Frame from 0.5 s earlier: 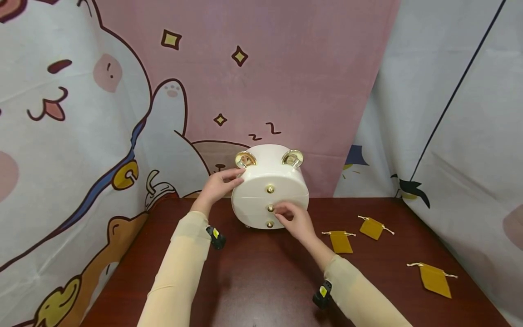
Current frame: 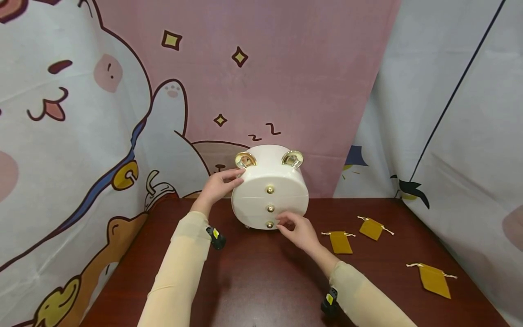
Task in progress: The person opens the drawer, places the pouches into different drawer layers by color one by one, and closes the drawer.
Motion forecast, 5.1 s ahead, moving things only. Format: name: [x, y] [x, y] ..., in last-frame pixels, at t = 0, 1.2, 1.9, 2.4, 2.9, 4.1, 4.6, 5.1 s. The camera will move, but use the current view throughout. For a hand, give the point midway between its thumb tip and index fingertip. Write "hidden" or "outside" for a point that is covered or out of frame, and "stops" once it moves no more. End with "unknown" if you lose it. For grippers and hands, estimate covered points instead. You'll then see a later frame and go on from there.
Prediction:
right hand: [282, 223] [274, 228] [273, 226] [273, 226] [273, 227] [272, 230] [274, 237] [273, 242]

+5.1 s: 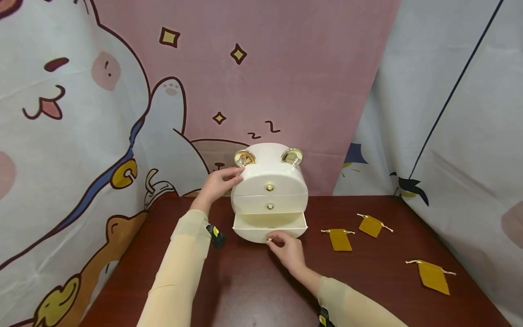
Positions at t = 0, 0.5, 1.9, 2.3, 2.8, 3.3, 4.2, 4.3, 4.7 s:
white bottom drawer with gold knob: [270, 228] [271, 232] [272, 240] stops
right hand: [273, 240] [274, 248] [277, 265] [291, 256] [318, 236] [333, 229] [344, 229] stops

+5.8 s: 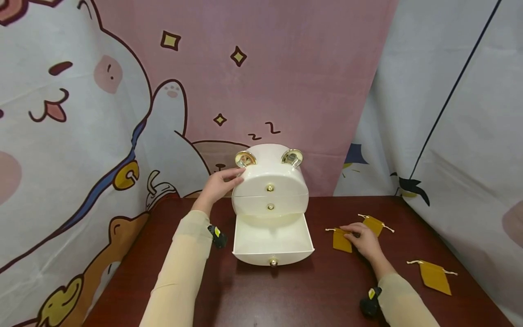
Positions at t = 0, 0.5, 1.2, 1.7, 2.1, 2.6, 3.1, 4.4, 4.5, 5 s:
yellow drawstring pouch: [342, 240] [341, 235] [323, 222] [294, 228] [279, 233] [269, 232] [271, 243] stops
right hand: [349, 232] [350, 224] [332, 210] [302, 217] [285, 221] [274, 221] [277, 223] [353, 233] [358, 233] [387, 239]

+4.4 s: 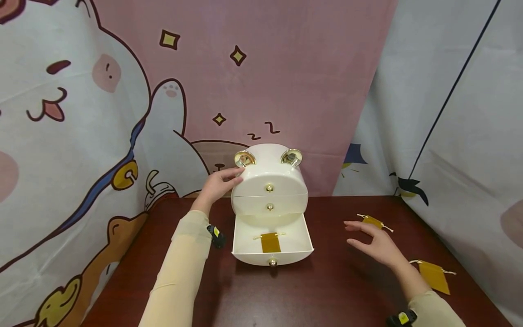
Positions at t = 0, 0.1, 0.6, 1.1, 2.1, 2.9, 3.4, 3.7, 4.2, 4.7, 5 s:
yellow drawstring pouch: [436, 276] [436, 276] [436, 276] [436, 276] [436, 276] [433, 277] [433, 277] [431, 277] [409, 266] [374, 252] [351, 243]
right hand: [352, 233] [357, 233] [386, 239] [415, 246] [432, 258] [434, 262] [434, 262] [434, 261] [414, 252] [379, 237] [356, 229]

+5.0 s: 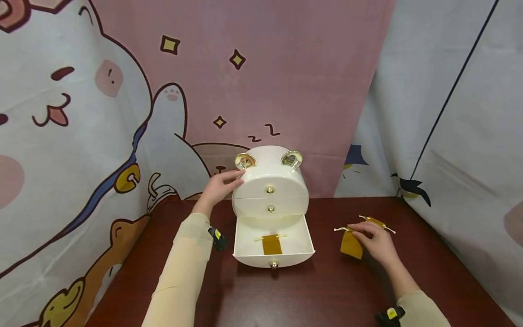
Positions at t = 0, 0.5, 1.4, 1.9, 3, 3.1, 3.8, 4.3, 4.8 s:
yellow drawstring pouch: [351, 244] [323, 232] [287, 230] [280, 243] stops
right hand: [358, 230] [328, 219] [290, 218] [298, 216] [347, 225] [353, 224] [371, 217] [380, 221] [378, 228]

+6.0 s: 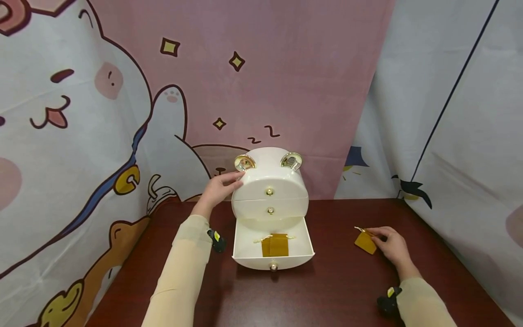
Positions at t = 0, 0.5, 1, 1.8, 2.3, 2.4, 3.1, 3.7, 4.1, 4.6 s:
yellow drawstring pouch: [366, 242] [355, 240] [342, 230] [314, 221] [283, 230] [281, 232] [264, 237] stops
right hand: [376, 235] [366, 229] [352, 219] [324, 210] [291, 219] [287, 221] [268, 225] [268, 227] [273, 232] [281, 245]

